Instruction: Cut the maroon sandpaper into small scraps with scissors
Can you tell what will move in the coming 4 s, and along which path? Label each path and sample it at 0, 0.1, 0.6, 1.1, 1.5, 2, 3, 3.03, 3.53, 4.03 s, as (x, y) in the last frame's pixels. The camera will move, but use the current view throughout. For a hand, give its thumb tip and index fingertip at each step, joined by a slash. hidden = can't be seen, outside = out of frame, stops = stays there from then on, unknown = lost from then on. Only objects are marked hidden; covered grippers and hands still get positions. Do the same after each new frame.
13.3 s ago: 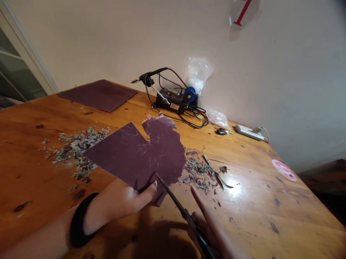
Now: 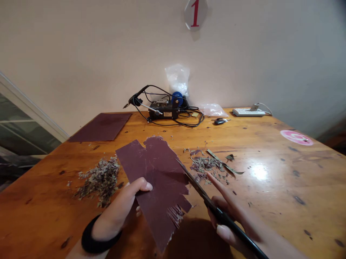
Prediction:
ragged maroon sandpaper sheet: (156, 184) (157, 185) (160, 188) (159, 187) (159, 187) (158, 186) (163, 189) (163, 189) (171, 199) (172, 199)
left hand: (149, 184)/(144, 195) (150, 184)/(144, 195) (153, 186)/(147, 195) (152, 188)/(145, 199) (152, 188)/(148, 197) (150, 187)/(147, 195) (160, 197)/(160, 202) (160, 196)/(160, 201) (169, 213)/(169, 227) (175, 216)/(182, 209)

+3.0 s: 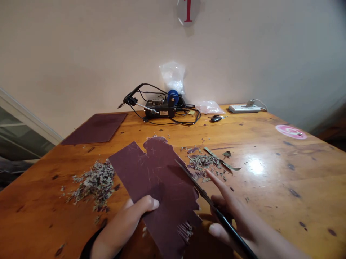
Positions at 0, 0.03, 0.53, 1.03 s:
ragged maroon sandpaper sheet: (159, 190) (160, 190) (168, 200) (169, 200)
left hand: (157, 198)/(157, 203) (157, 198)/(157, 202) (166, 214)/(167, 228) (172, 217)/(179, 209)
right hand: (206, 224)/(204, 170) (207, 227)/(204, 170) (214, 229)/(208, 164) (207, 224)/(208, 170)

